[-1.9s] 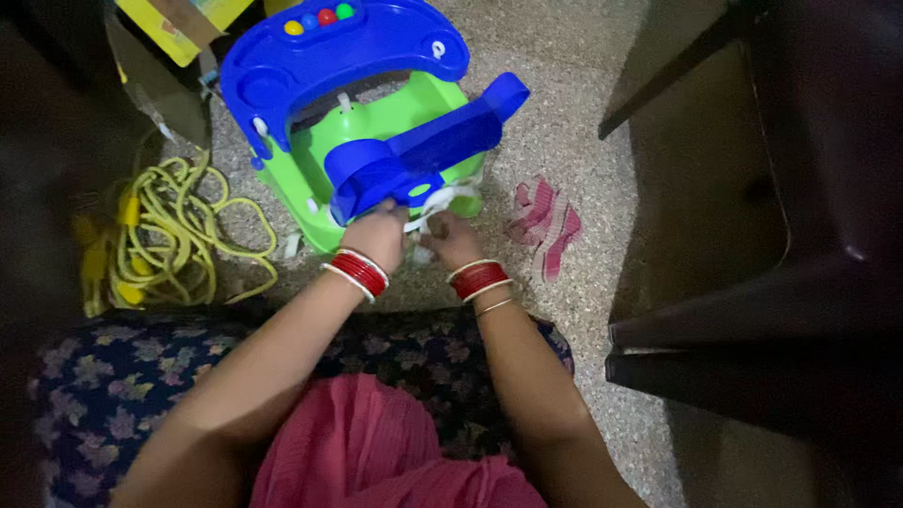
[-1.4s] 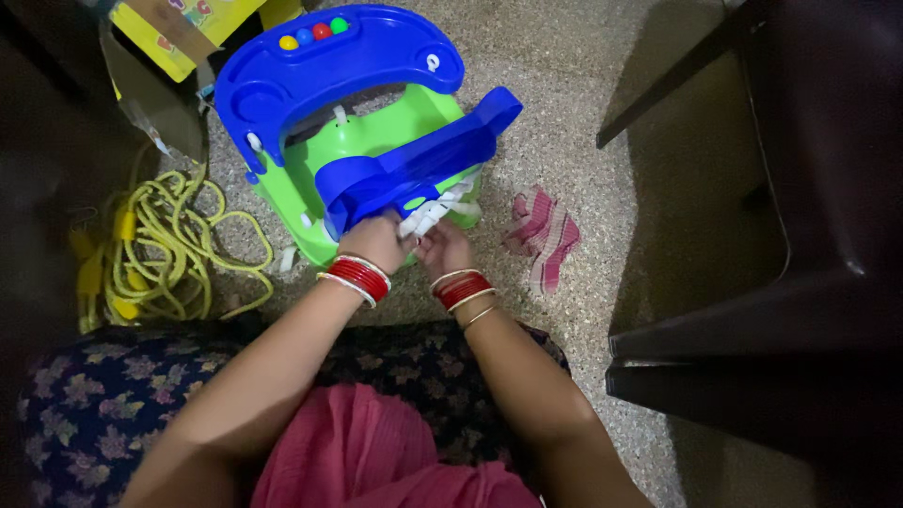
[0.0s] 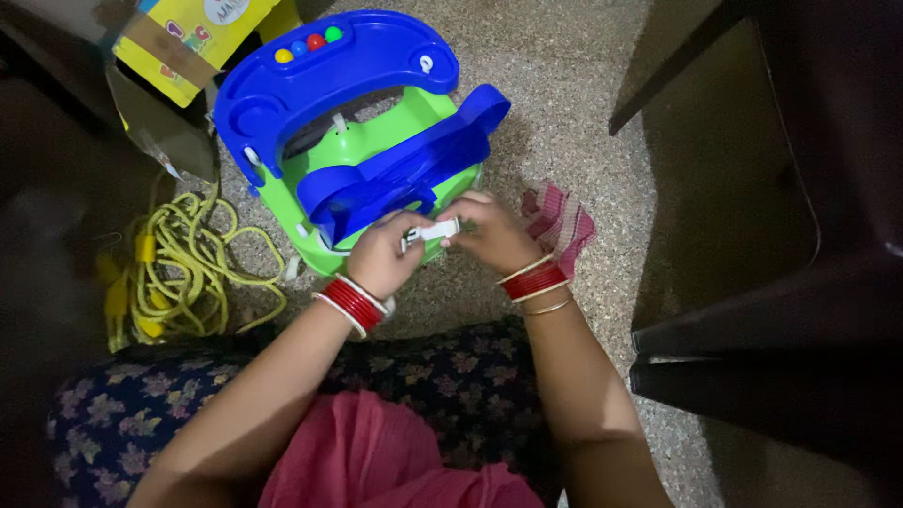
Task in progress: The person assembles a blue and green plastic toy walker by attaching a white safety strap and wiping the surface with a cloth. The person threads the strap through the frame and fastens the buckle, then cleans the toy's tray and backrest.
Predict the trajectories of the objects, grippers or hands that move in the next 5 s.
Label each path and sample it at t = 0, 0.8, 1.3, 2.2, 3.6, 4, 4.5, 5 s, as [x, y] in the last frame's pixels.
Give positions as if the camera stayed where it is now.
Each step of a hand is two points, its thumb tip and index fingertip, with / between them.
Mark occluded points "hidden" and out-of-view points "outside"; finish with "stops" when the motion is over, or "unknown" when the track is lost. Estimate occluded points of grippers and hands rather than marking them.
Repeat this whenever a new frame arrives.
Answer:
white safety strap with buckle: [437, 230] [435, 251] [442, 245] [443, 267] [440, 259] [424, 241] [428, 231] [432, 224]
left hand: [423, 239]/[429, 223] [423, 265]/[413, 249] [432, 265]/[424, 255] [445, 272]/[445, 276] [430, 280]/[439, 265] [422, 252]/[426, 250] [423, 227]/[427, 230] [430, 220]/[432, 226]
right hand: [442, 245]/[439, 223] [434, 267]/[432, 244] [442, 260]/[441, 241] [449, 280]/[437, 261] [454, 270]/[442, 240] [444, 244]/[438, 237] [444, 233]/[446, 231] [445, 227]/[446, 220]

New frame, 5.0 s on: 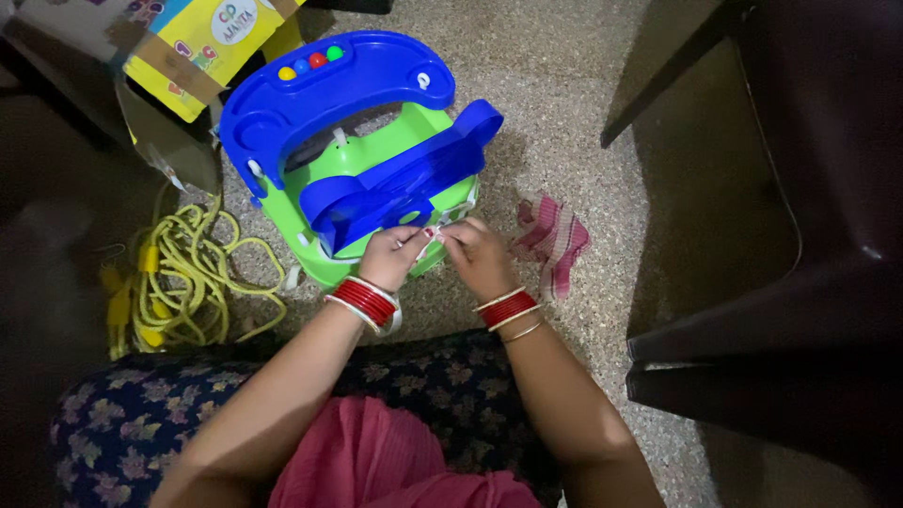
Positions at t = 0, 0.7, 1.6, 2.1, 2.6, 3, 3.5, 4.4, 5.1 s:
white safety strap with buckle: [430, 236] [440, 238] [442, 230] [441, 247] [439, 247] [435, 250] [436, 254] [446, 248] [460, 228]
left hand: [429, 232]/[431, 237] [436, 243]/[441, 236] [435, 236]/[429, 228] [433, 258]/[430, 246] [434, 252]/[431, 249] [431, 249]/[430, 251] [433, 258]/[433, 258] [444, 262]/[442, 256] [445, 250]/[442, 230]
right hand: [443, 238]/[445, 231] [449, 242]/[450, 239] [448, 239]/[447, 233] [441, 262]/[438, 238] [438, 260]/[439, 242] [432, 262]/[433, 242] [436, 262]/[435, 246] [450, 249]/[445, 232] [458, 244]/[457, 232]

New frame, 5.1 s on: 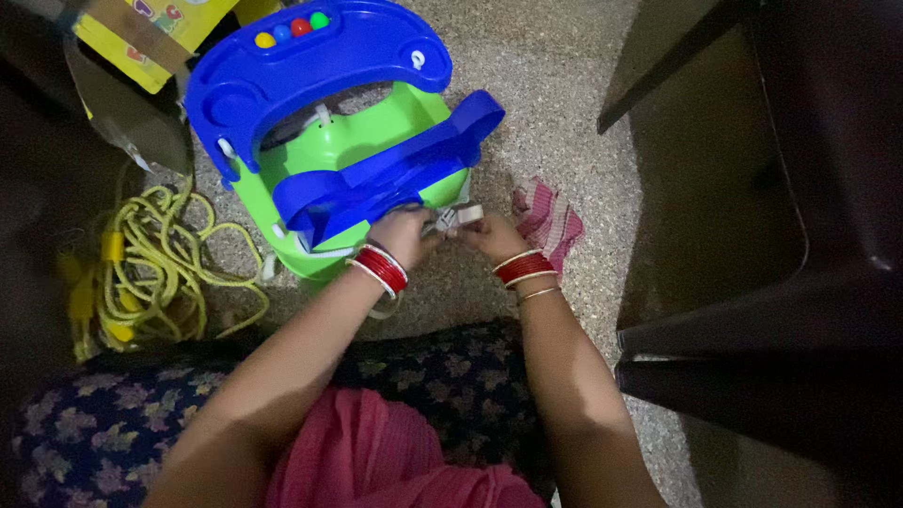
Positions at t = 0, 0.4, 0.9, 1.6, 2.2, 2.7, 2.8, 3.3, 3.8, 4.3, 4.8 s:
white safety strap with buckle: [454, 219] [457, 224] [462, 221] [463, 222] [441, 245] [464, 251] [464, 253] [463, 253] [451, 262] [454, 262] [444, 263]
left hand: [440, 241]/[437, 220] [436, 241]/[437, 228] [446, 225]/[438, 223] [444, 247]/[446, 219] [424, 251]/[429, 243] [442, 259]/[450, 247] [434, 258]/[445, 235] [445, 264]/[448, 255] [454, 272]/[438, 253] [440, 288]/[443, 280] [443, 269]/[428, 275]
right hand: [452, 235]/[451, 222] [452, 239]/[452, 219] [456, 238]/[455, 219] [463, 236]/[459, 217] [444, 257]/[435, 236] [464, 232]/[459, 244] [458, 238]/[454, 247] [461, 239]/[462, 247] [455, 245]/[456, 252] [460, 234]/[463, 244] [453, 249]/[454, 259]

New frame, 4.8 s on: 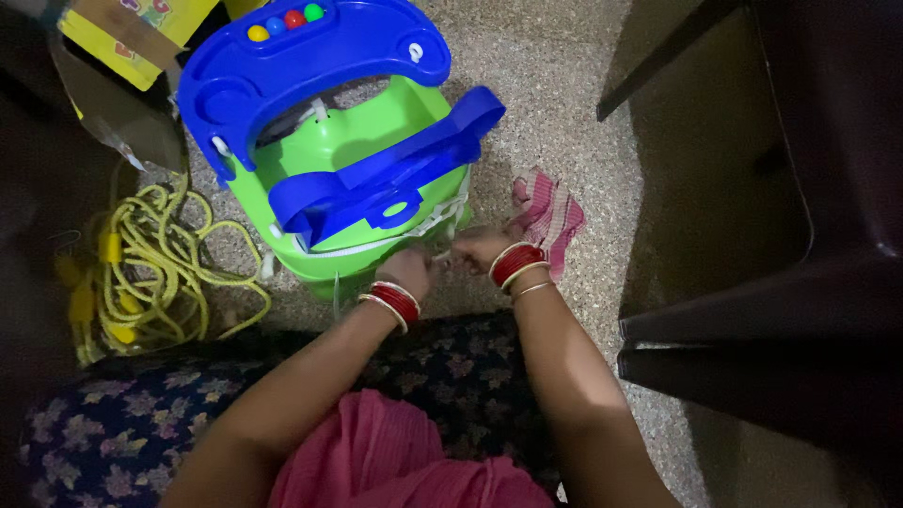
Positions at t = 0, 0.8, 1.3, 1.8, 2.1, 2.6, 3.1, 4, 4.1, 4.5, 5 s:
left hand: [441, 263]/[426, 269] [441, 284]/[443, 279] [433, 272]/[430, 292] [431, 253]/[440, 255] [440, 245]/[447, 255] [430, 259]/[429, 258] [445, 275]/[431, 267] [420, 269]/[420, 264] [429, 276]/[427, 271] [439, 258]/[438, 254] [431, 251]/[437, 241]
right hand: [450, 242]/[451, 252] [449, 236]/[453, 251] [450, 250]/[443, 256] [444, 267]/[451, 251] [468, 235]/[465, 232] [438, 226]/[432, 241] [440, 229]/[433, 242] [438, 249]/[436, 268] [442, 252]/[434, 271] [451, 235]/[448, 251] [455, 237]/[454, 240]

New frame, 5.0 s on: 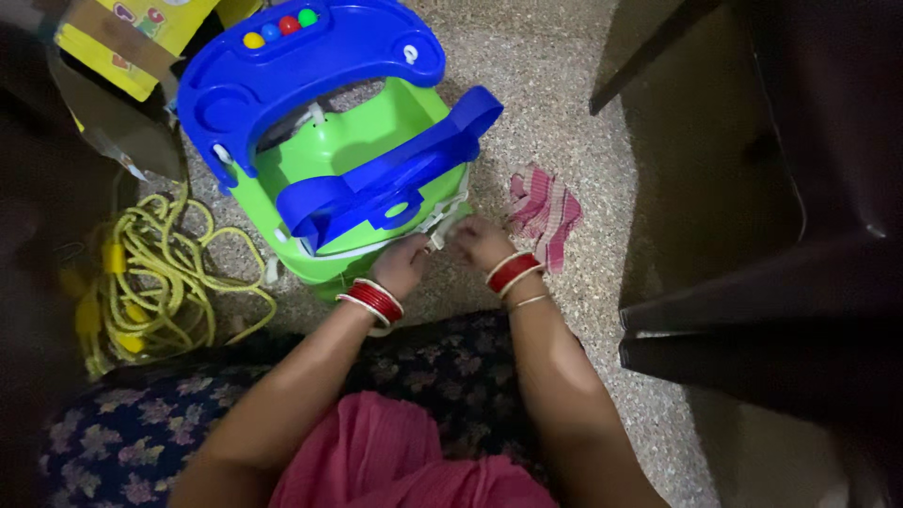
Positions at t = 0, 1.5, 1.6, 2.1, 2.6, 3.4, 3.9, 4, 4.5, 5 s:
white safety strap with buckle: [436, 241] [432, 222] [430, 220] [428, 222] [425, 220] [426, 220] [427, 218] [425, 217] [430, 223] [433, 231]
blue and green plastic toy walker: [336, 138] [330, 133] [327, 133] [325, 135] [323, 134] [319, 133] [317, 131] [315, 130] [331, 139] [322, 134]
left hand: [427, 249]/[432, 239] [432, 228]/[431, 210] [432, 229]/[431, 211] [432, 229]/[428, 213] [429, 227]/[425, 214] [427, 229]/[423, 211] [424, 228]/[414, 212] [425, 230]/[415, 212] [435, 234]/[424, 221] [424, 237]/[429, 229]
right hand: [451, 235]/[450, 238] [444, 223]/[438, 224] [440, 222]/[435, 226] [437, 224]/[433, 227] [439, 217]/[433, 218] [435, 217]/[427, 219] [447, 222]/[436, 210] [454, 220]/[447, 198] [440, 239]/[430, 217] [436, 239]/[438, 231]

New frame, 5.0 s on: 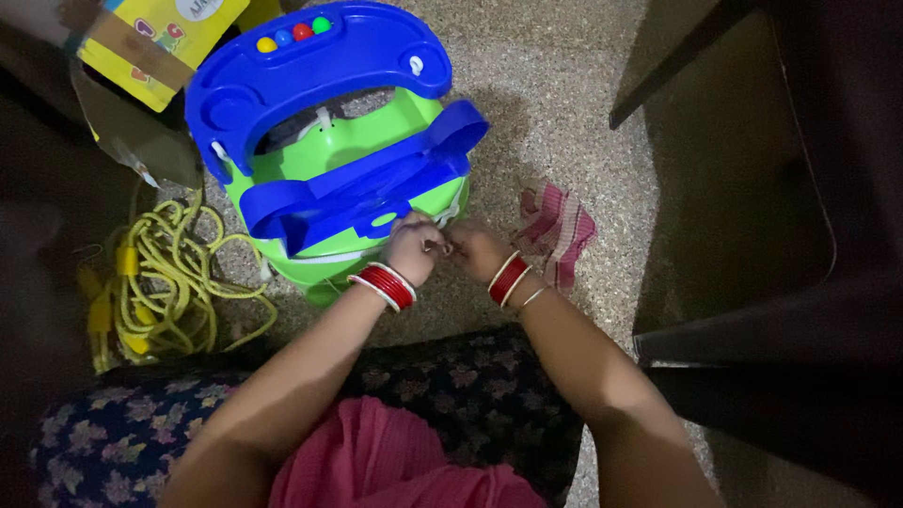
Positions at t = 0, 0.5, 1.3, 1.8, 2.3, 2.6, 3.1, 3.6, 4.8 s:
white safety strap with buckle: [443, 246] [454, 231] [475, 230] [449, 240] [454, 244] [451, 245] [449, 264] [469, 279] [448, 260]
left hand: [435, 251]/[440, 243] [443, 261]/[431, 229] [461, 239]/[457, 234] [418, 265]/[415, 257] [449, 257]/[441, 253] [443, 258]/[443, 246] [430, 297]/[432, 289] [443, 319]/[446, 285] [373, 245]/[372, 230]
right hand: [446, 254]/[448, 246] [461, 238]/[455, 224] [466, 243]/[464, 231] [475, 226]/[481, 223] [459, 248]/[455, 232] [458, 250]/[456, 236] [465, 251]/[467, 238] [468, 235]/[478, 228] [458, 266]/[453, 243]

